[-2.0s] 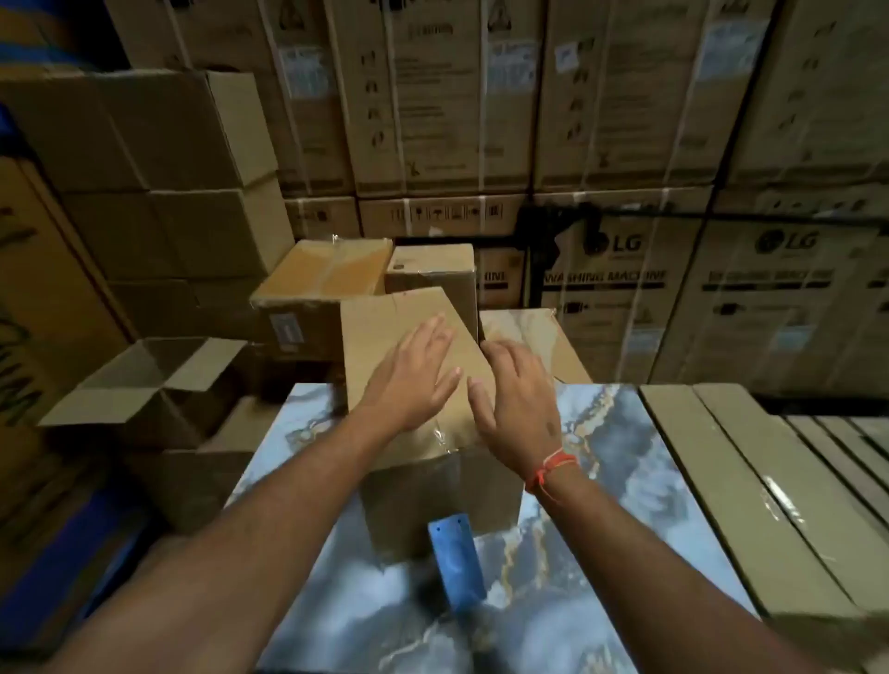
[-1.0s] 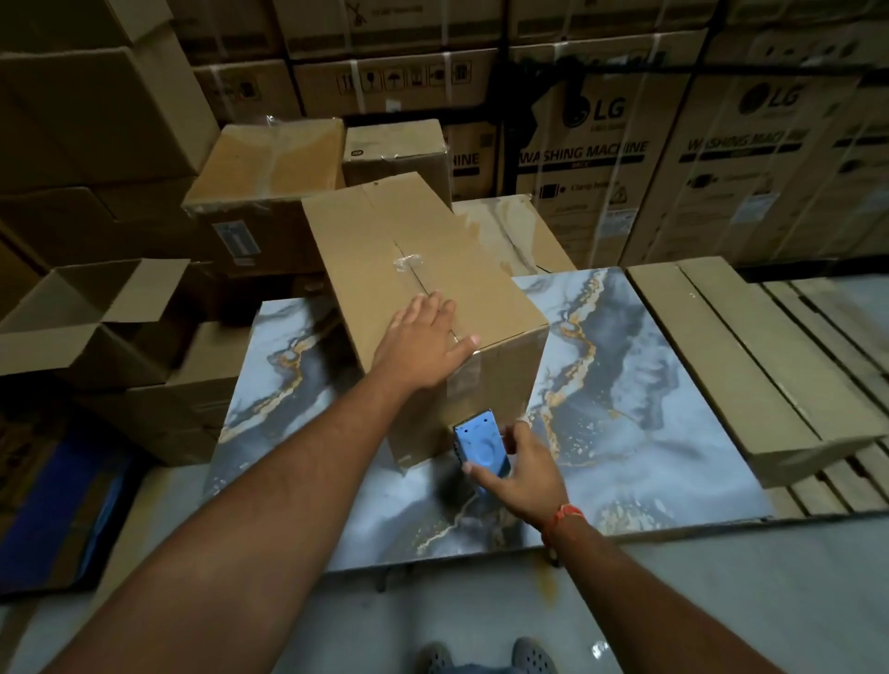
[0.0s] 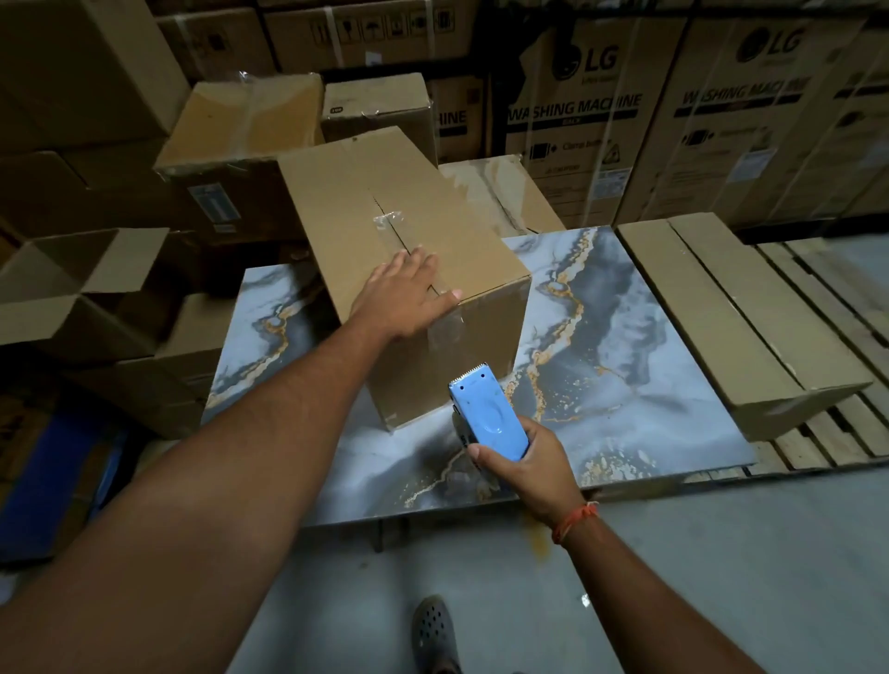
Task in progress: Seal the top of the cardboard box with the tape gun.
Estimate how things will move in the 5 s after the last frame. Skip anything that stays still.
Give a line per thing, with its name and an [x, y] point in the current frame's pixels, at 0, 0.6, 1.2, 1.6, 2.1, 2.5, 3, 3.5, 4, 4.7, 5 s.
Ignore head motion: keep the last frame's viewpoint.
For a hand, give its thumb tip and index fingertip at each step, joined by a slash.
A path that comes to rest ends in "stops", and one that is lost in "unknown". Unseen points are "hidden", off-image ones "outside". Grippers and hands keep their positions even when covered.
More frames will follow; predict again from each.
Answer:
blue tape gun with clear tape roll: [488, 417] [502, 446] [492, 438] [476, 420] [464, 396] [462, 394] [494, 441] [482, 418] [525, 421] [514, 360] [501, 349]
left hand: [455, 290]/[431, 250] [466, 300]/[433, 253] [467, 303]/[431, 251] [465, 337]/[432, 252] [454, 289]/[433, 254] [455, 290]/[433, 254] [456, 290]/[433, 254] [461, 294]/[432, 251] [436, 384]/[463, 328] [465, 342]/[475, 354] [485, 343]/[483, 346]
right hand: [470, 450]/[483, 432] [482, 470]/[502, 466] [474, 458]/[498, 464] [462, 432]/[487, 452] [444, 404]/[475, 412] [435, 386]/[472, 387] [461, 430]/[491, 434] [464, 435]/[491, 453] [502, 438]/[524, 443] [488, 384]/[509, 382] [477, 372]/[499, 362]

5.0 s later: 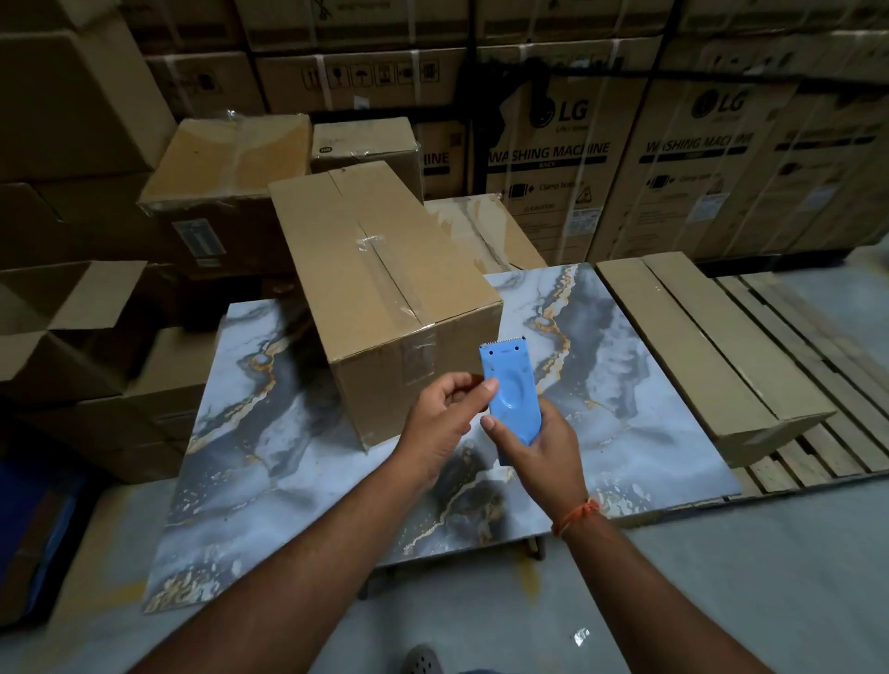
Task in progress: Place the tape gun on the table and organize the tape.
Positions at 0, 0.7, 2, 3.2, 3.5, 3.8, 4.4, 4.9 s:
blue tape gun with clear tape roll: [511, 393] [560, 391] [566, 396] [572, 401] [570, 401] [570, 401] [564, 401] [561, 400]
left hand: [492, 387]/[488, 388] [581, 394]/[546, 378] [569, 405]/[560, 380] [572, 408]/[564, 373] [569, 408]/[563, 374] [570, 405]/[565, 361] [563, 405]/[554, 372] [560, 404]/[550, 372]
right hand: [485, 416]/[504, 404] [546, 436]/[552, 414] [580, 359]/[573, 355] [583, 351]/[578, 340] [592, 352]/[572, 337] [601, 359]/[570, 346] [575, 371]/[574, 342] [577, 360]/[571, 343]

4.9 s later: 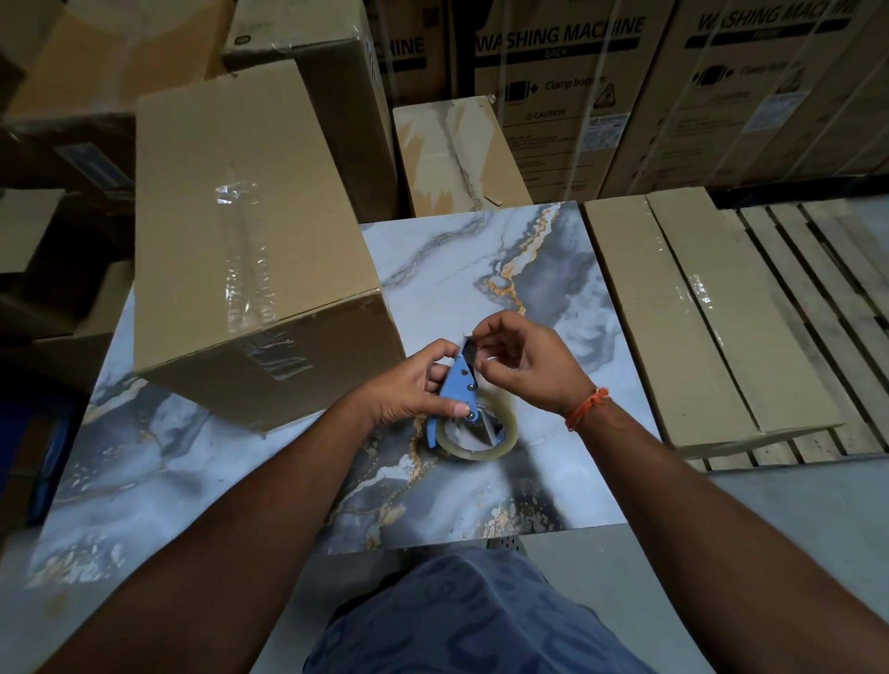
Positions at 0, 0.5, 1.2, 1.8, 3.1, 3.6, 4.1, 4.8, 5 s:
blue tape gun with clear tape roll: [468, 406] [470, 409] [464, 407] [458, 400] [477, 394] [475, 385] [477, 384] [469, 379] [473, 378]
left hand: [461, 414]/[465, 366] [462, 422]/[466, 372] [453, 422]/[458, 372] [454, 419]/[448, 371] [489, 412]/[481, 357] [484, 406]/[480, 350] [483, 409]/[484, 353] [469, 404]/[473, 351] [471, 399]/[473, 348]
right hand: [482, 364]/[480, 340] [496, 366]/[487, 337] [499, 372]/[478, 367] [506, 385]/[496, 362] [503, 366]/[503, 362] [518, 354]/[517, 359] [523, 347]/[521, 356] [548, 312]/[545, 319] [555, 313]/[551, 324]

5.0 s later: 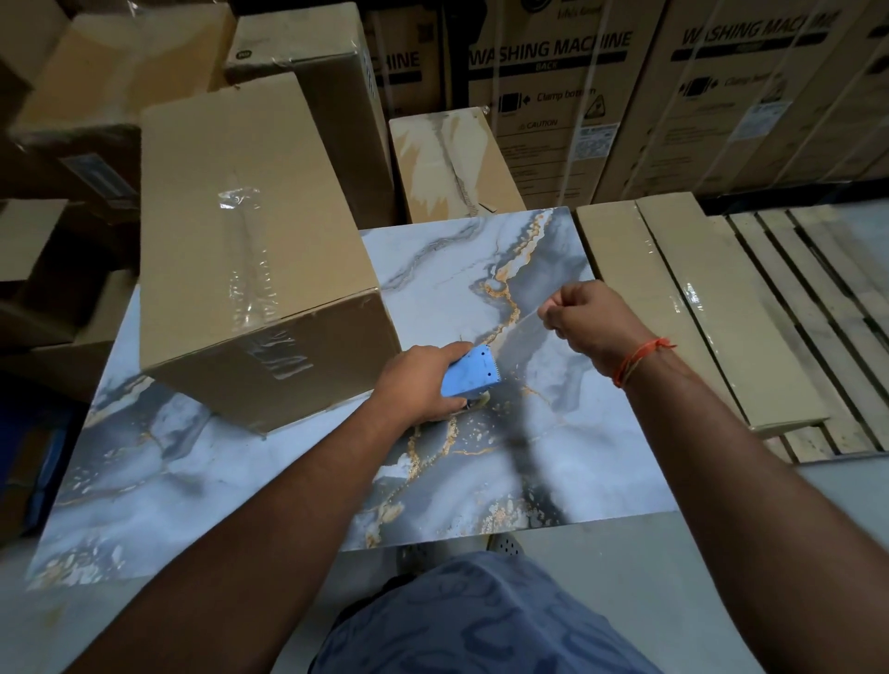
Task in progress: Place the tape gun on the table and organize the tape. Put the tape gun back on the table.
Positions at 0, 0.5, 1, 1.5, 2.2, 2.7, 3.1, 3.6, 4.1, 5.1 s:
blue tape gun with clear tape roll: [469, 375] [516, 386] [551, 394] [529, 398] stops
left hand: [467, 396]/[469, 347] [514, 406]/[512, 367] [546, 409]/[539, 382] [571, 399]/[538, 382] [595, 379]/[594, 373] [608, 375]/[601, 377] [605, 370]/[602, 376] [607, 367]/[601, 372] [590, 374]/[602, 368] [591, 373]/[590, 371]
right hand: [547, 310]/[543, 321] [604, 386]/[610, 391] [626, 394]/[624, 397] [627, 380]/[618, 382] [629, 377]/[626, 369] [632, 387]/[647, 379] [616, 391]/[624, 394] [615, 391]/[617, 385] [614, 388]/[617, 383] [597, 381]/[598, 382]

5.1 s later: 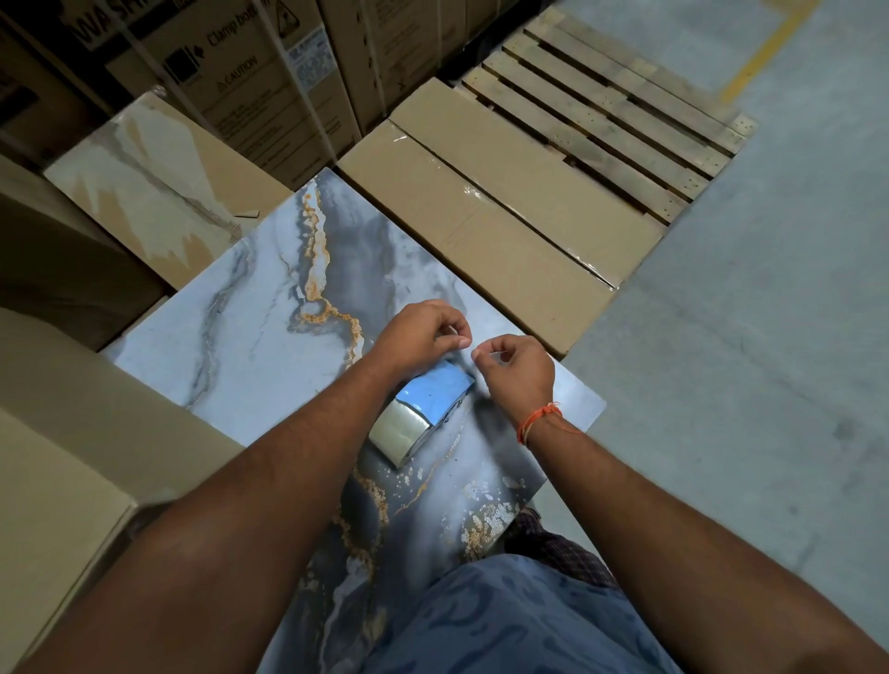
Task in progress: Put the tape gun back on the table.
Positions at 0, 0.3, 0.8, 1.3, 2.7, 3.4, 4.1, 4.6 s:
blue tape gun with clear tape roll: [424, 409] [424, 409] [441, 392] [426, 380] [424, 373] [452, 370] [442, 413] [434, 403]
left hand: [463, 344]/[462, 343] [463, 339]/[460, 339] [448, 420]/[429, 367] [436, 397]/[418, 353] [434, 392]/[418, 358] [460, 385]/[446, 342] [449, 406]/[428, 380] [431, 390]/[430, 376]
right hand: [473, 352]/[475, 351] [474, 349]/[471, 355] [466, 354]/[466, 360] [453, 373]/[438, 365] [474, 395]/[448, 347] [489, 393]/[475, 349] [491, 402]/[465, 366] [430, 338]/[435, 348]

